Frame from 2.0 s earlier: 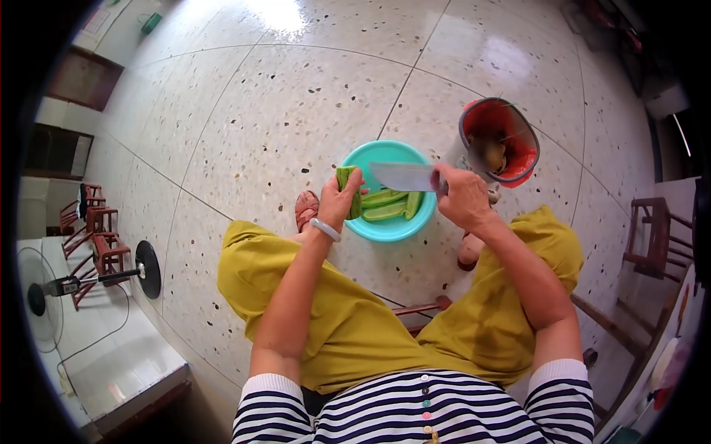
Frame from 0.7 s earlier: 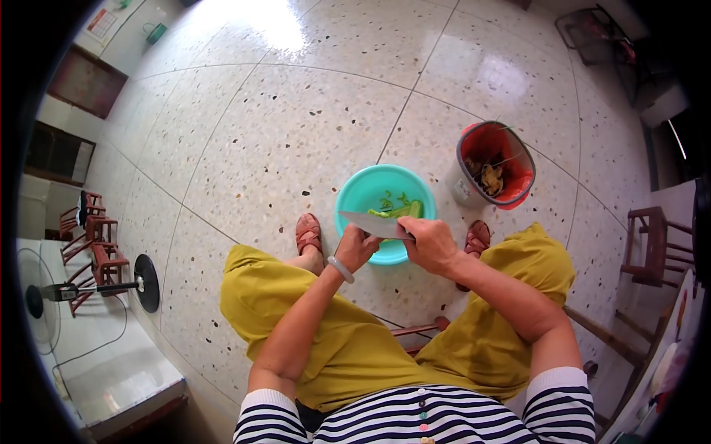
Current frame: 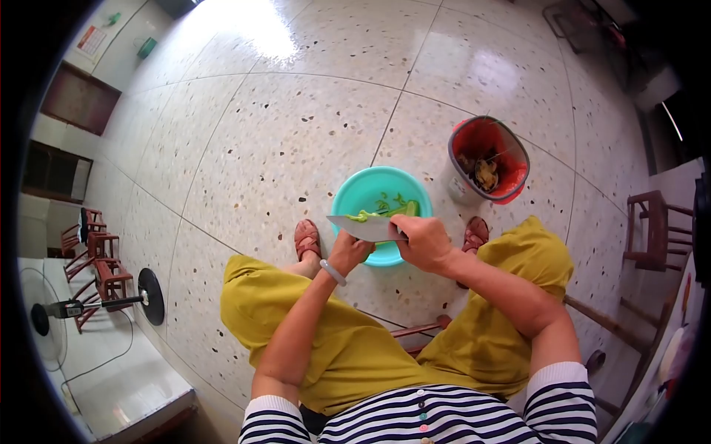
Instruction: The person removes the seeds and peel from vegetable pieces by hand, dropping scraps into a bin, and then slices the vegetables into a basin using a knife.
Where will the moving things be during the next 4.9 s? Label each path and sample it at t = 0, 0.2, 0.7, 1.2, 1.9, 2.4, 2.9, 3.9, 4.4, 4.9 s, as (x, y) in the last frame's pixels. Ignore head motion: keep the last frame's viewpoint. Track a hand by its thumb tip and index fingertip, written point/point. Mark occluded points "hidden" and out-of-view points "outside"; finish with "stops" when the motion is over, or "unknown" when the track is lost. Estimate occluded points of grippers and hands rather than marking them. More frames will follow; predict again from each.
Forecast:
kitchen knife: (374, 229) (375, 232) (373, 233) (377, 231) (374, 234) (375, 233) (395, 221) (374, 235) (382, 231) (376, 235)
bunch of green pepper pieces: (362, 242) (365, 247) (364, 250) (362, 240) (362, 250) (363, 247) (374, 232) (365, 253) (363, 237) (362, 246)
left hand: (375, 232)/(376, 231) (375, 234)/(375, 229) (375, 239)/(374, 235) (378, 236)/(377, 236) (374, 239)/(371, 235) (373, 240)/(373, 239) (388, 234)/(385, 239) (370, 247)/(376, 238) (379, 234)/(373, 241) (377, 235)/(374, 234)
right hand: (397, 229)/(400, 229) (397, 232)/(399, 231) (395, 233)/(396, 231) (399, 234)/(401, 233) (397, 234)/(400, 234) (397, 235)/(401, 233) (415, 233)/(420, 234) (396, 235)/(401, 235) (404, 235)/(409, 236) (398, 238)/(403, 238)

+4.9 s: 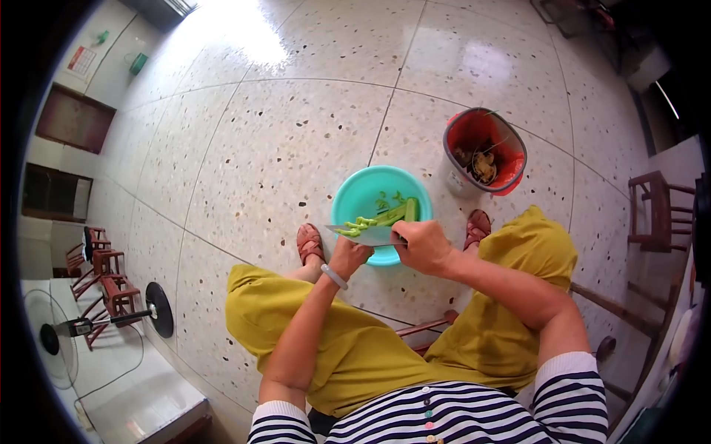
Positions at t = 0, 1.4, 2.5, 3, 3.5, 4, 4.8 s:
kitchen knife: (374, 235) (389, 225) (379, 235) (381, 229) (375, 237) stops

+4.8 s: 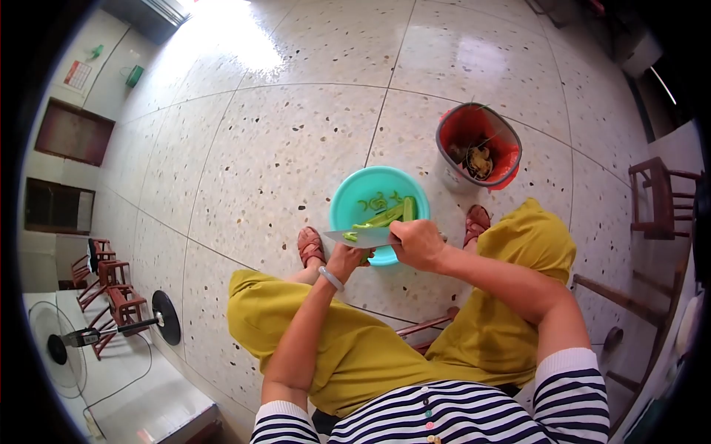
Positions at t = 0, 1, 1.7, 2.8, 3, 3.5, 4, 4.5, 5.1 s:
kitchen knife: (372, 236) (379, 235) (371, 238) (387, 228) (371, 237) stops
bunch of green pepper pieces: (363, 256) (357, 243) (363, 257) (362, 237) (361, 253) (363, 257) (358, 246) (358, 247) (364, 255)
right hand: (393, 236)/(401, 237) (398, 235)/(404, 234) (393, 236)/(401, 237) (409, 231)/(412, 232) (392, 236)/(399, 237) (392, 236)/(399, 237) (399, 235)/(404, 235) (395, 235)/(402, 236) (393, 238)/(401, 237)

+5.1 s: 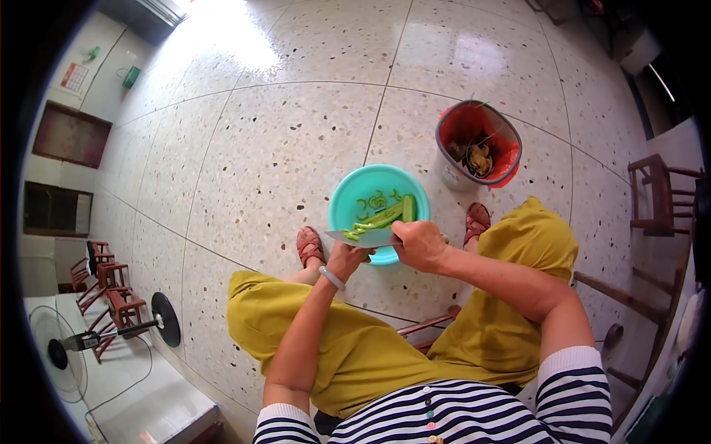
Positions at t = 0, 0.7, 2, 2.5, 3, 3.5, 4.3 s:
kitchen knife: (374, 238) (383, 233) (376, 237) (387, 226) (372, 239) (371, 238) (379, 232)
bunch of green pepper pieces: (364, 255) (361, 240) (364, 254) (364, 236) (363, 255) (361, 253) (359, 242)
right hand: (394, 237)/(402, 236) (405, 234)/(407, 235) (395, 238)/(402, 235) (410, 232)/(414, 233) (393, 238)/(401, 237) (389, 239)/(398, 237) (398, 234)/(404, 234)

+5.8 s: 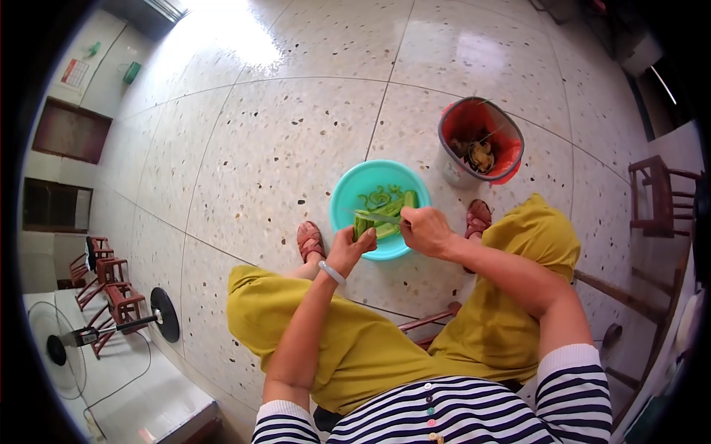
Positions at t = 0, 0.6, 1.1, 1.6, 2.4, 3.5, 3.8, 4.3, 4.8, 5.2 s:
kitchen knife: (386, 219) (375, 229) (375, 228) (385, 219) (385, 226) (388, 206) (391, 208) (395, 206) (390, 207) (388, 207)
bunch of green pepper pieces: (362, 225) (365, 245) (360, 239) (362, 225) (364, 233) hidden hidden hidden hidden hidden
left hand: (373, 230)/(375, 234) (374, 239)/(378, 233) (375, 231)/(376, 236) (373, 224)/(374, 230) (377, 231)/(376, 238) (54, 345)/(41, 242) unknown
right hand: (406, 222)/(411, 223) (397, 229)/(404, 227) (396, 230)/(402, 228) (408, 225)/(413, 225) (405, 226)/(409, 226) (381, 229)/(391, 220) (383, 233)/(394, 222) (385, 230)/(396, 221) (383, 231)/(392, 219) (381, 230)/(388, 218)

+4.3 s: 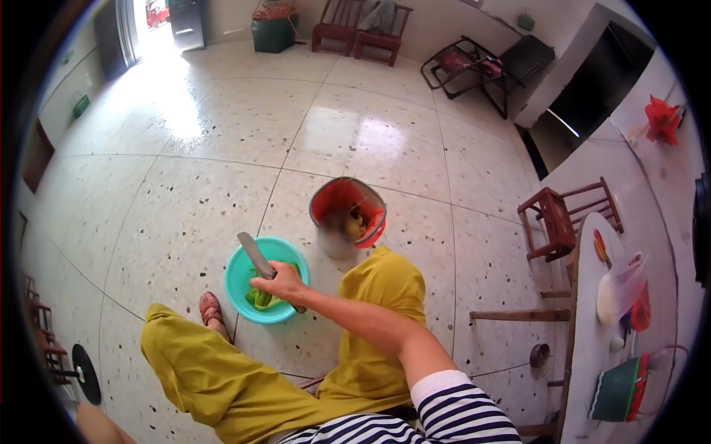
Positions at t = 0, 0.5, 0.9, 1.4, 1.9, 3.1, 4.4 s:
kitchen knife: (262, 263) (258, 263) (257, 264) (256, 263) (259, 257) (254, 292) (242, 281)
right hand: (254, 281)/(265, 276) (252, 281)/(262, 274) (251, 281)/(259, 274) (251, 279)/(263, 278) (249, 275)/(259, 268) (308, 311)/(310, 296) (405, 408)/(397, 406)

